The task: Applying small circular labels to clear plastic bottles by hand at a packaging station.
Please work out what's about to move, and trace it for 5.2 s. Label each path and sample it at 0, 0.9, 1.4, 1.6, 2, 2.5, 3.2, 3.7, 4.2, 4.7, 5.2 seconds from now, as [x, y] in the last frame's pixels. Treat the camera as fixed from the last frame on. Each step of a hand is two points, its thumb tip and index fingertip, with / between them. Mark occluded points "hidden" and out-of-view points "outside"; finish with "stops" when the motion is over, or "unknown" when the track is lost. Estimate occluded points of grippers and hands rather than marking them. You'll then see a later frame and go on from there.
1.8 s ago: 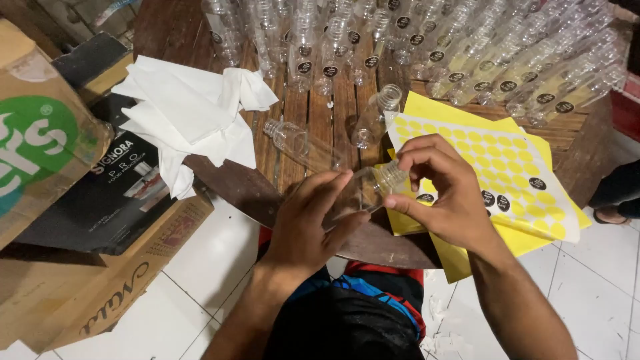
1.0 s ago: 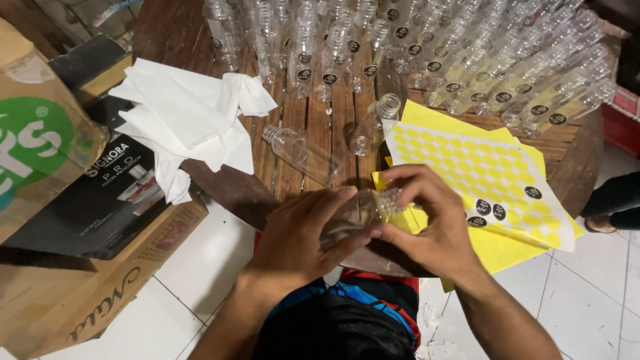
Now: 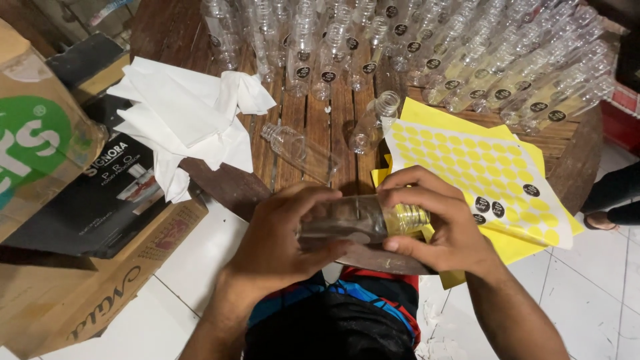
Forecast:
clear plastic bottle: [358, 219] [357, 234] [356, 214] [357, 207] [360, 215] [349, 211] [359, 215] [346, 163] [358, 71] stops
left hand: [353, 246]/[342, 198] [362, 252]/[355, 211] [354, 241]/[339, 201] [339, 241]/[334, 182] [337, 231]/[366, 217] [336, 221]/[366, 220] [368, 229]/[371, 222] [319, 210]/[292, 173] [300, 197]/[287, 177] [295, 199]/[286, 186] [288, 208]/[282, 197]
right hand: [383, 244]/[377, 200] [375, 251]/[367, 214] [397, 221]/[380, 172] [394, 222]/[385, 179] [393, 217]/[380, 154] [402, 206]/[386, 148] [394, 174]/[372, 147] [386, 112]/[356, 108] [374, 42]/[350, 30] [367, 47]/[353, 38] [360, 54]/[349, 38]

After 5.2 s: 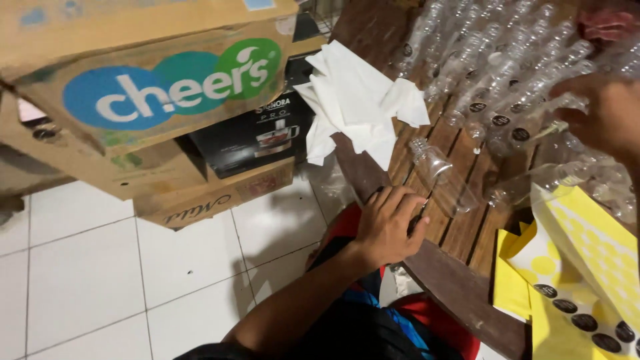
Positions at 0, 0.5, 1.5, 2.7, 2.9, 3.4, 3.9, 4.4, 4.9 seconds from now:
left hand: [424, 216]/[422, 204] [422, 222]/[419, 206] outside [40, 96]/[28, 93] [52, 118]/[34, 103] [54, 125]/[24, 89] [53, 122]/[9, 79] [53, 124]/[27, 92] [58, 121]/[31, 87]
right hand: [550, 113]/[547, 95] [564, 131]/[572, 95] [542, 149]/[553, 107] [507, 146]/[525, 100] [505, 142]/[520, 99] [504, 143]/[519, 97] [508, 144]/[521, 100] [509, 146]/[523, 103] [514, 149]/[529, 107]

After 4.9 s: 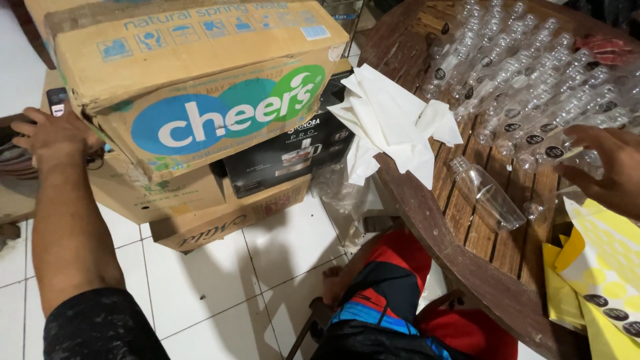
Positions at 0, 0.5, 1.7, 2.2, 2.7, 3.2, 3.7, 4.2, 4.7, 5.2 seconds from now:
clear plastic bottle: [487, 193] [487, 193] [487, 193] [487, 193] [487, 193] [487, 193] [501, 182] [505, 193] [582, 205] [598, 230]
left hand: [89, 149]/[63, 116] [89, 141]/[61, 103] [95, 130]/[34, 85] unknown
right hand: [556, 169]/[567, 130] [558, 174]/[566, 137] [560, 178]/[569, 140] [603, 177]/[610, 144] [606, 186]/[604, 158] outside outside outside outside [603, 263]/[623, 229]

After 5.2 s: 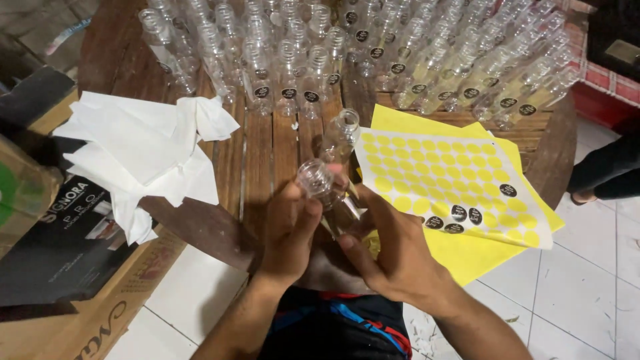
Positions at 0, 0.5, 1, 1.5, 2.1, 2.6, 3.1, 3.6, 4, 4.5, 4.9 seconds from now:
clear plastic bottle: [333, 200] [335, 222] [344, 236] [344, 230] [376, 225] [377, 220] [368, 216] [355, 221] [353, 217] stops
round black sticker: [418, 224] [418, 224] [418, 224] [418, 224] [418, 224] [415, 218] [433, 237] [407, 243] [405, 242] [373, 241] [359, 222]
left hand: [315, 201]/[336, 166] [307, 205]/[327, 185] [329, 220]/[366, 215] [348, 229]/[339, 191] [390, 229]/[391, 206] [394, 216]/[393, 198] [375, 209]/[381, 193] [348, 221]/[355, 190] [340, 217]/[352, 185] [344, 213]/[365, 186] [343, 209]/[359, 182]
right hand: [345, 237]/[351, 187] [372, 219]/[367, 167] [355, 187]/[337, 168] [435, 212]/[431, 205] [426, 223]/[421, 219] [431, 224]/[421, 218] [442, 244]/[445, 229] [422, 247]/[419, 219] [417, 240]/[419, 211] [380, 238]/[391, 209] [364, 219]/[386, 193]

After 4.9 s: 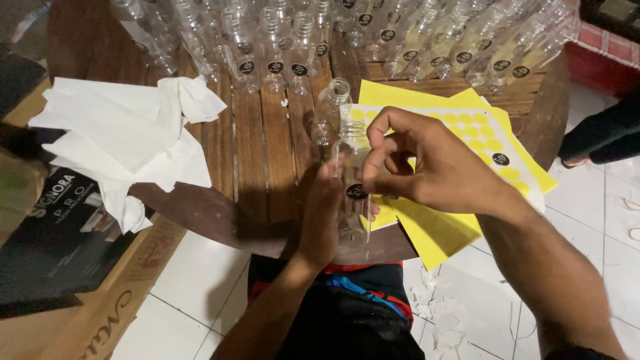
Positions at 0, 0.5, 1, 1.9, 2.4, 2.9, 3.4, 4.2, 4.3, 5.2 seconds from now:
clear plastic bottle: [353, 184] [349, 180] [349, 181] [350, 181] [351, 184] [348, 188] [341, 189] [254, 185] [246, 185] [201, 178]
round black sticker: [356, 191] [353, 186] [352, 186] [353, 187] [353, 188] [350, 188] [343, 191] [260, 183] [253, 184] [210, 179]
left hand: [339, 179]/[353, 152] [335, 178]/[343, 149] [332, 179]/[338, 147] [336, 182]/[338, 148] [336, 183]/[334, 147] [332, 187]/[333, 154] [329, 186]/[336, 160] [244, 185]/[251, 154] [226, 185]/[246, 154] [172, 181]/[196, 145]
right hand: [361, 187]/[382, 159] [353, 181]/[374, 150] [353, 180]/[374, 149] [356, 182]/[374, 152] [352, 185]/[370, 156] [350, 184]/[365, 160] [336, 195]/[359, 161] [300, 40]/[285, 11] [304, 44]/[287, 16] [304, 44]/[286, 20]

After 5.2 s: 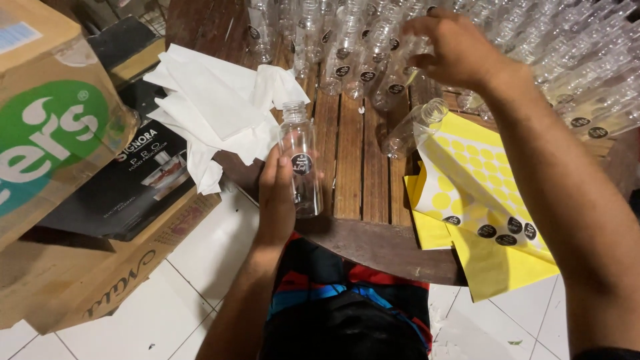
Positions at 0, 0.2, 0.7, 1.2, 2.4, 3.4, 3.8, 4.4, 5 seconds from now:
clear plastic bottle: [301, 161] [301, 161] [289, 155] [287, 150] [295, 155] [294, 157] [293, 159] [292, 159] [288, 160]
clear plastic bottle: [345, 56] [345, 56] [339, 64] [342, 61] [335, 150] [333, 152] [332, 153] [332, 154] [346, 61]
round black sticker: [301, 164] [301, 164] [289, 157] [286, 152] [295, 162] [295, 166] [294, 169] [293, 169] [286, 165]
left hand: [286, 158]/[297, 131] [284, 157]/[298, 132] [271, 150]/[287, 129] [270, 145]/[285, 124] [279, 153]/[291, 123] [278, 154]/[294, 128] [276, 156]/[295, 128] [273, 155]/[292, 130] [286, 163]/[288, 136]
right hand: [411, 63]/[400, 39] [387, 44]/[378, 16] [354, 50]/[334, 36] [359, 44]/[339, 19] [351, 108]/[316, 96] [350, 111]/[316, 99] [347, 116]/[315, 102] [349, 112]/[318, 98] [355, 46]/[346, 26]

